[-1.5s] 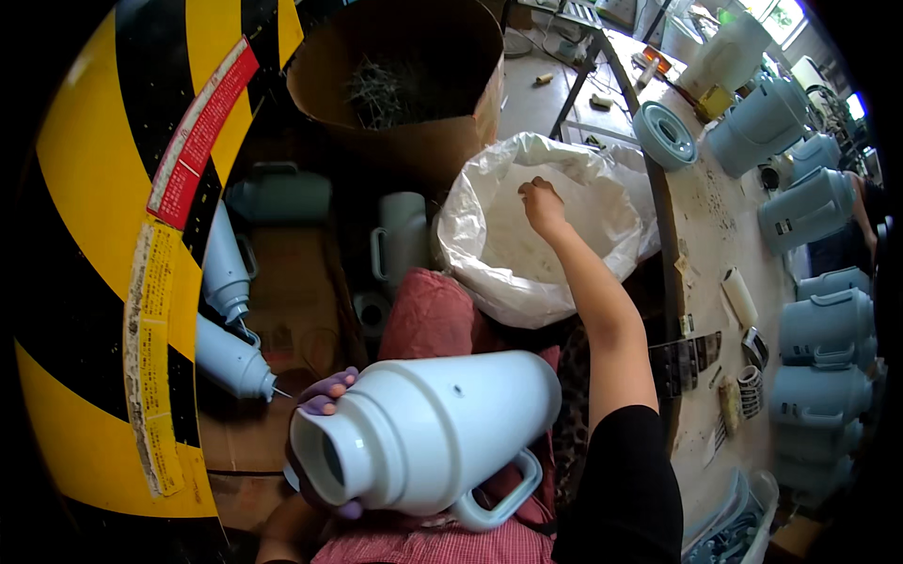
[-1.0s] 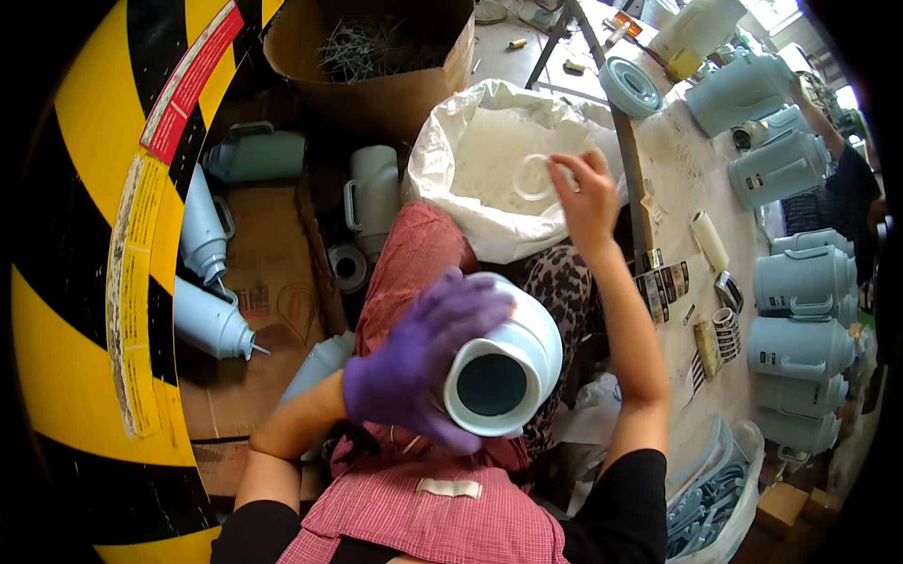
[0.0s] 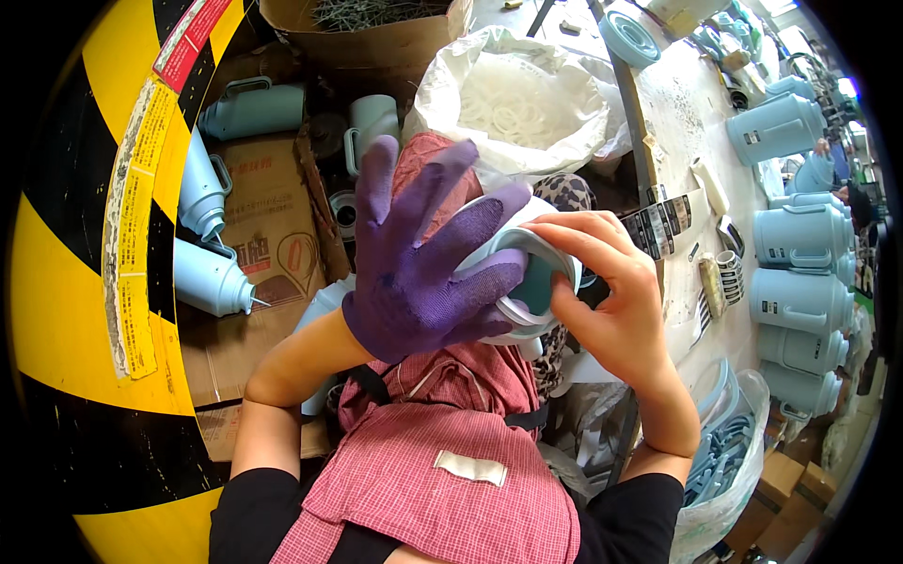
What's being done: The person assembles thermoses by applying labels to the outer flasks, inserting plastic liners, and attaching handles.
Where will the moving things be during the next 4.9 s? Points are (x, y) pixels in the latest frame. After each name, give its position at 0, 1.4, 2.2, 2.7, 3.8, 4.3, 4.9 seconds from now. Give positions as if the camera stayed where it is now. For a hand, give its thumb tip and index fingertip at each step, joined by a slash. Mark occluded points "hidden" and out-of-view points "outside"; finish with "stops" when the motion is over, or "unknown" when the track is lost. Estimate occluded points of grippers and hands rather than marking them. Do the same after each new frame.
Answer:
light blue thermos shell: (519, 275) (511, 267) (477, 246) (485, 249) (497, 254) (495, 250) (471, 239)
rectangular product label: hidden hidden (677, 225) (674, 222) (499, 350) (490, 338) (451, 317)
left hand: (527, 306)/(488, 266) (524, 321)/(512, 290) (510, 121)/(509, 131) (468, 135)/(469, 119) (469, 364)/(483, 305) (469, 351)/(492, 345) (471, 103)/(480, 94)
right hand: (565, 281)/(538, 230) (554, 302)/(547, 290) (667, 221)/(676, 216) (670, 216)/(676, 215) (515, 337)/(525, 317) (512, 332)/(534, 309) (669, 359)/(679, 345)

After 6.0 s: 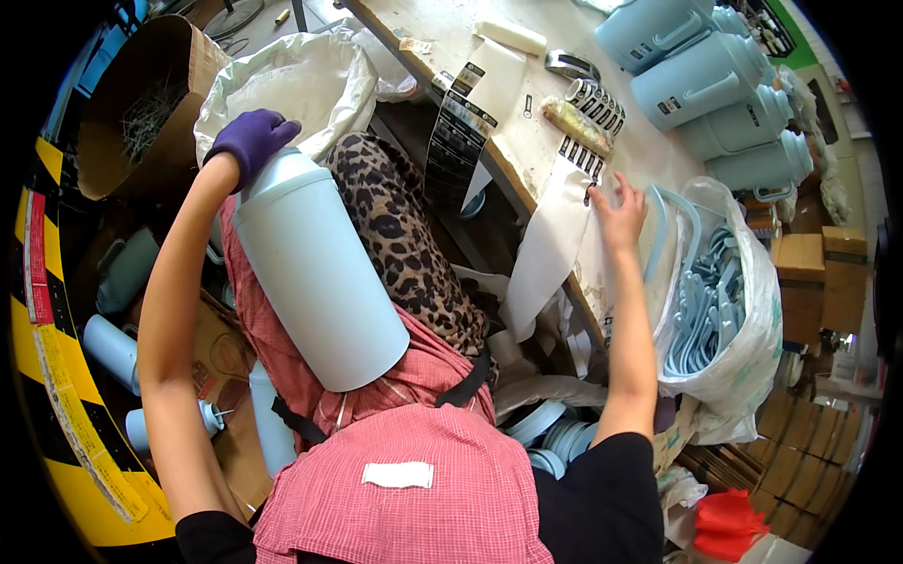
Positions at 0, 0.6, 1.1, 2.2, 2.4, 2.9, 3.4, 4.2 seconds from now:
light blue thermos shell: (317, 268) (321, 258) (318, 255) (301, 247) (309, 251) (316, 251) (321, 253) (331, 270)
narrow black brand sticker: (590, 192) (591, 190) (561, 230) (302, 195) (301, 203) (301, 201) (303, 206) (316, 247)
left hand: (295, 124)/(276, 135) (259, 153)/(261, 128) (228, 252)/(227, 232) (273, 203)/(269, 176) (287, 204)/(282, 193) (285, 202)/(272, 208) (288, 218)/(253, 202) (300, 155)/(299, 142)
right hand: (594, 189)/(611, 172) (596, 188)/(599, 174) (580, 217)/(585, 216) (324, 197)/(333, 192) (318, 201)/(327, 194) (314, 196)/(327, 196) (322, 191)/(338, 158) (333, 316)/(307, 261)

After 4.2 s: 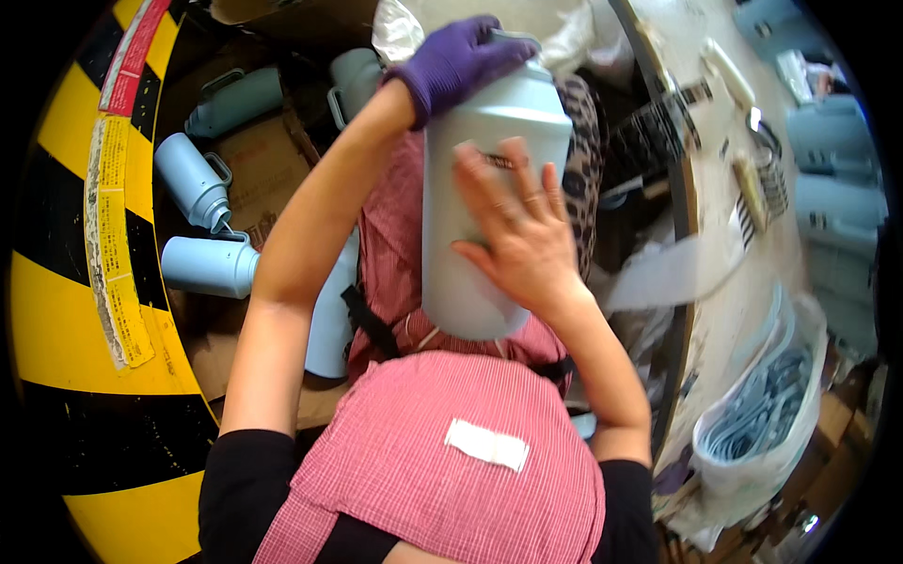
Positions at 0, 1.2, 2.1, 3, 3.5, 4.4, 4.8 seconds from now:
light blue thermos shell: (491, 190) (487, 174) (433, 265) (425, 236) (426, 242) (571, 304) (575, 314)
light blue U-shaped carry handle: (783, 288) (783, 288) (783, 288) outside (529, 28) (584, 93) (589, 120)
left hand: (512, 64)/(510, 52) (376, 94)/(360, 54) (79, 349)/(127, 141) (483, 389)/(437, 310) (377, 473)/(306, 286) (383, 262)/(420, 212) (400, 222)/(431, 186)
right hand: (474, 236)/(487, 169) (684, 443)/(699, 413) (697, 249)/(684, 232) (718, 204)/(802, 178) (636, 151)/(644, 95) (632, 225)/(660, 150) (620, 216)/(642, 153)

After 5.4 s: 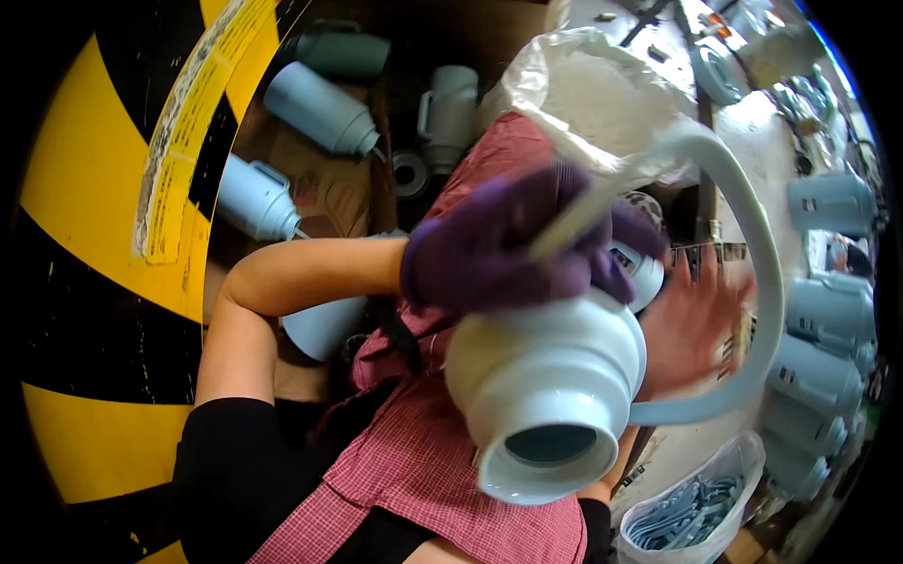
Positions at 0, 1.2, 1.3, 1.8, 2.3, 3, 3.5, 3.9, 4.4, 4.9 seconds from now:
light blue thermos shell: (550, 374) (785, 424) stops
rectangular product label: (624, 264) (753, 425) stops
light blue U-shaped carry handle: (741, 197) (819, 409) (819, 409) hidden hidden hidden hidden hidden hidden hidden
light blue thermos shell: (322, 110) (322, 110) (322, 110) (322, 110) (322, 110) (321, 97) (367, 100) (323, 171) (334, 201) (334, 201)
light blue thermos shell: (332, 313) (332, 313) (332, 313) (332, 313) (332, 313) (332, 313) (332, 313) (332, 313) (328, 304) (475, 210)
thin light blue plastic sprue: (406, 228) (406, 228) (406, 228) (406, 228) (406, 228) (406, 228) (406, 228) (406, 228) (391, 221) (516, 222)
left hand: (563, 301)/(603, 258) (492, 224)/(485, 207) (500, 234)/(491, 215) (478, 225)/(487, 199) (418, 199)/(422, 183) (348, 146)/(364, 129) (401, 206)/(394, 124) (300, 245)/(277, 214) (274, 321)/(296, 309) (418, 353)/(417, 318)
right hand: (726, 339)/(728, 266) (726, 352)/(734, 349) (628, 262)/(636, 256) (522, 257)/(525, 246) (664, 274)/(676, 260) (587, 273)/(584, 252) (416, 209)/(405, 104) (487, 231)/(490, 198) (472, 253)/(468, 245) (688, 158)/(658, 106)

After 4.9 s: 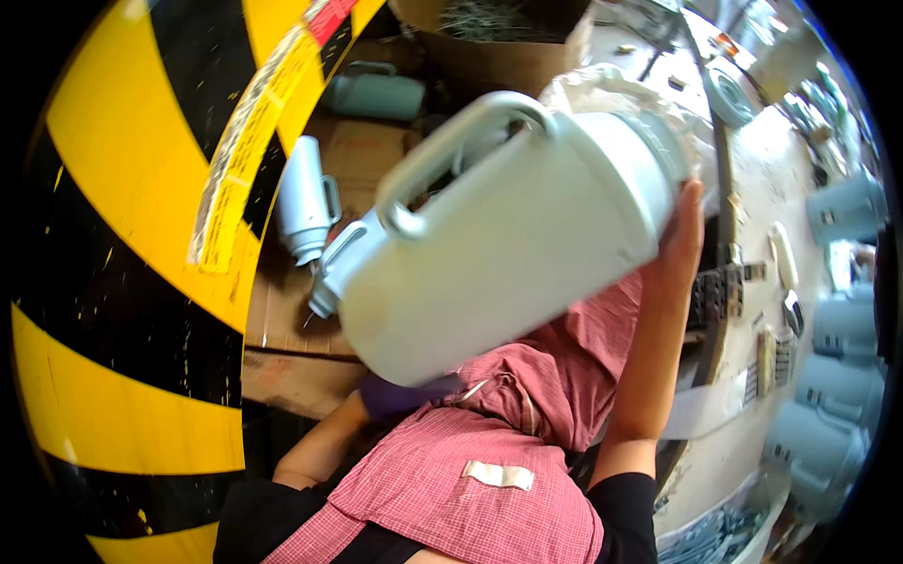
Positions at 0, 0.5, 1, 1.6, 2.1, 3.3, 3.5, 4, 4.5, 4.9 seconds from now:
light blue thermos shell: (508, 240) (605, 311) (585, 326) (639, 168) outside (609, 254) (604, 276) (609, 270) (613, 281) (610, 278)
thin light blue plastic sprue: (544, 252) (675, 259) (618, 343) hidden hidden hidden hidden hidden hidden hidden
translucent white gasket ring: hidden hidden hidden hidden hidden (660, 261) (614, 257) (622, 260) (627, 273) (622, 254)
left hand: (450, 377)/(452, 344) (606, 314)/(687, 167) (593, 352)/(673, 277) (640, 186)/(671, 68) outside (593, 248)/(660, 245) (595, 290)/(583, 267) (620, 322)/(605, 254) (624, 328)/(615, 260) (624, 309)/(618, 258)
right hand: (697, 179)/(671, 134) (656, 315)/(675, 265) (607, 332)/(629, 298) (711, 163)/(704, 98) (656, 150)/(656, 153) (675, 268)/(662, 227) (631, 270)/(623, 224) (634, 267)/(634, 241) (631, 314)/(637, 307) (637, 274)/(631, 263)

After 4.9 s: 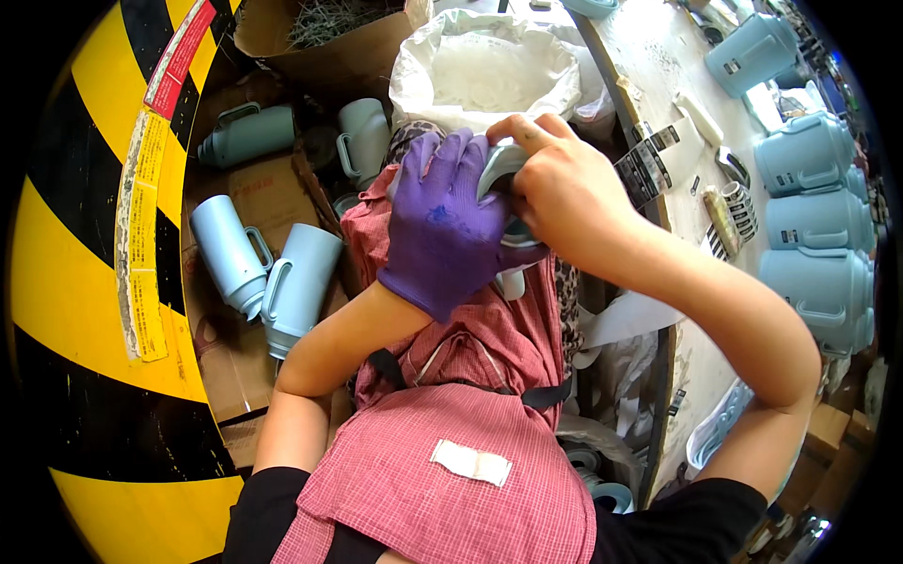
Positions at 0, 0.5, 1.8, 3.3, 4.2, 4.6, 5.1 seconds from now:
light blue thermos shell: (508, 209) (515, 207) (520, 213) (454, 157) (484, 208) stops
translucent white gasket ring: (504, 180) (519, 209) (523, 188) hidden hidden hidden hidden
left hand: (532, 233)/(501, 186) (526, 246)/(505, 208) (548, 252)/(498, 193) (373, 118)/(381, 90) (424, 95)/(433, 92) (373, 145)/(387, 141) (367, 182)/(381, 178)
right hand: (529, 193)/(519, 185) (541, 204)/(537, 182) (534, 227)/(537, 217) (664, 145)/(665, 127) (648, 156)/(660, 151) (652, 161)/(660, 154) (657, 152)/(663, 147)

